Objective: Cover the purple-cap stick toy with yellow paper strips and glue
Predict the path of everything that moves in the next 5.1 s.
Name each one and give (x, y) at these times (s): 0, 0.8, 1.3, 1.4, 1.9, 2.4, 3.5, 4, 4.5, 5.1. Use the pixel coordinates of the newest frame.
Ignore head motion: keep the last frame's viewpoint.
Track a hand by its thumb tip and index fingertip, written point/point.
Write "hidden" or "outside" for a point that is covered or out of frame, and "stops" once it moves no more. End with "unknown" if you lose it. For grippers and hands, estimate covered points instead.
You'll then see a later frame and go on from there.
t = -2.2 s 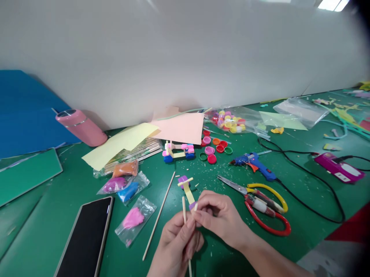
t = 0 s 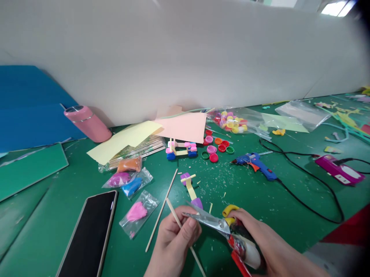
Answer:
long wooden stick: (186, 238) (187, 240) (188, 239) (188, 238) (186, 234) (193, 237) (161, 230) outside (195, 238) (195, 238)
short wooden stick piece: hidden hidden (200, 218) (199, 217) (194, 210) (198, 211) (216, 212) (211, 233) (208, 206) (201, 205)
scissors with red and yellow handles: (236, 240) (238, 250) (238, 236) (238, 235) (250, 211) (255, 203) stops
left hand: (194, 218)/(200, 218) (197, 222)/(202, 227) (197, 218)/(203, 224) (196, 217)/(203, 223) (192, 209)/(201, 209) (197, 208)/(202, 198) (142, 216)/(162, 200) (212, 243)/(209, 211) (205, 207)/(210, 212) (202, 209)/(207, 221)
right hand: (240, 273)/(226, 217) (239, 267)/(229, 240) unknown

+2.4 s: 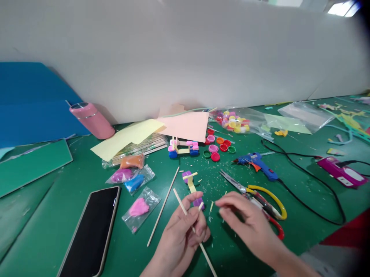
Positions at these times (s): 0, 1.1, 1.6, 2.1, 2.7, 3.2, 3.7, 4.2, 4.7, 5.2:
long wooden stick: (195, 232) (164, 224) (162, 272) (197, 233) (196, 233) (198, 239) (189, 233) (187, 245) (185, 222) (189, 212)
short wooden stick piece: (200, 207) (218, 209) (213, 229) (210, 203) (202, 202) (201, 205) (193, 202) (196, 208) (192, 215) (199, 211)
scissors with red and yellow handles: (257, 200) (257, 200) (257, 200) (257, 200) (257, 200) (257, 200) (254, 201) (258, 209) (237, 232) (239, 229)
left hand: (199, 205)/(204, 195) (146, 209)/(165, 195) (213, 239)/(210, 207) (207, 203)/(212, 209) (203, 206)/(209, 218) (208, 209)/(211, 224) (196, 202)/(199, 205) (198, 209)/(203, 218) (191, 213)/(199, 227) (201, 208)/(203, 225)
right hand: (224, 207)/(218, 206) (222, 201)/(215, 201) (211, 227)/(208, 235) (209, 195)/(208, 203) (201, 203)/(200, 207) (200, 205)/(200, 210) (263, 208)/(259, 192) (265, 222)/(252, 199) (237, 257)/(226, 209) (241, 255)/(225, 209)

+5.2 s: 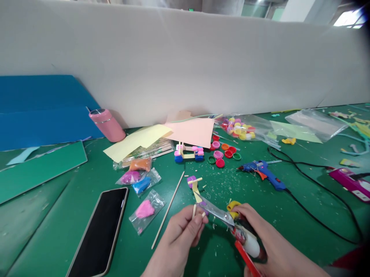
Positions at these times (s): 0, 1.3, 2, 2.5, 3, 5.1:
long wooden stick: (194, 215) hidden (161, 237) stops
scissors with red and yellow handles: (243, 237) (243, 239) (236, 242) (234, 245) (235, 257) (237, 251)
left hand: (206, 212)/(207, 229) (199, 213)/(207, 226) (194, 219)/(204, 215) (193, 220)/(202, 220) (197, 228)/(205, 227) (193, 227)/(202, 213)
right hand: (245, 264)/(230, 216) (243, 269)/(228, 222) (238, 270)/(225, 218) (234, 274)/(223, 220) (234, 274)/(223, 244) (228, 266)/(224, 238)

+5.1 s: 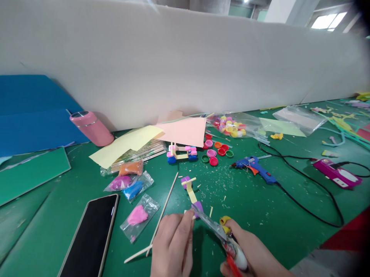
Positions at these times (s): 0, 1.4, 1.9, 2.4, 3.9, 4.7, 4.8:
long wooden stick: (151, 246) (153, 245) (186, 247) (199, 241) hidden (153, 236) (153, 236)
short wooden stick piece: hidden (197, 222) (197, 214) (197, 206) hidden hidden hidden
scissors with red and yellow handles: (233, 249) (229, 241) (254, 204) (257, 206) (254, 217) (238, 248) (237, 248)
left hand: (187, 229)/(196, 215) (192, 232)/(201, 218) (185, 209)/(196, 208) (198, 204)/(204, 202) unknown
right hand: (225, 264)/(219, 237) (218, 252)/(221, 235) (256, 207)/(258, 194) (201, 202)/(200, 211) (254, 226)/(245, 202) (238, 266)/(222, 223) (236, 267)/(221, 225)

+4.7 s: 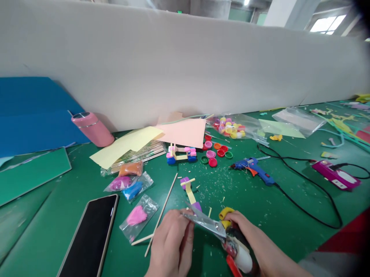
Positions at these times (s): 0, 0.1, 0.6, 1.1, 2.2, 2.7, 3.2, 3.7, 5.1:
long wooden stick: (152, 236) (152, 236) (154, 237) (156, 239) (159, 241) (187, 246) (196, 246) (192, 244) (192, 256)
short wooden stick piece: hidden hidden hidden hidden (201, 221) (179, 214) (192, 212) (209, 200) (197, 212)
scissors with red and yellow handles: (235, 249) (234, 248) (236, 253) hidden (236, 242) (259, 205) stops
left hand: (187, 224)/(197, 222) (187, 224)/(197, 222) (189, 228)/(200, 227) (191, 229)/(202, 228) (194, 229)/(205, 225) (189, 208)/(195, 210) (197, 208)/(201, 212) (198, 206)/(204, 208) (201, 215)/(204, 229)
right hand: (235, 267)/(220, 223) (234, 268)/(219, 226) (233, 261)/(224, 240) unknown

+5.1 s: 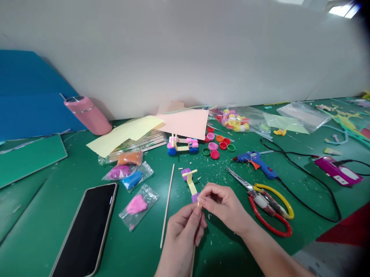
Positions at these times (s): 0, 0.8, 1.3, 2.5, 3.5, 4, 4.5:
long wooden stick: (194, 246) (196, 235) (197, 233) (199, 243) (196, 234) (197, 232) (197, 230)
left hand: (204, 206)/(206, 220) (203, 206)/(207, 220) (202, 208)/(207, 220) (203, 206)/(209, 220) (202, 205)/(206, 213) (203, 206)/(208, 211) (203, 207)/(208, 209)
right hand: (198, 200)/(200, 206) (199, 199)/(199, 206) (200, 199)/(199, 205) (199, 194)/(204, 205) stops

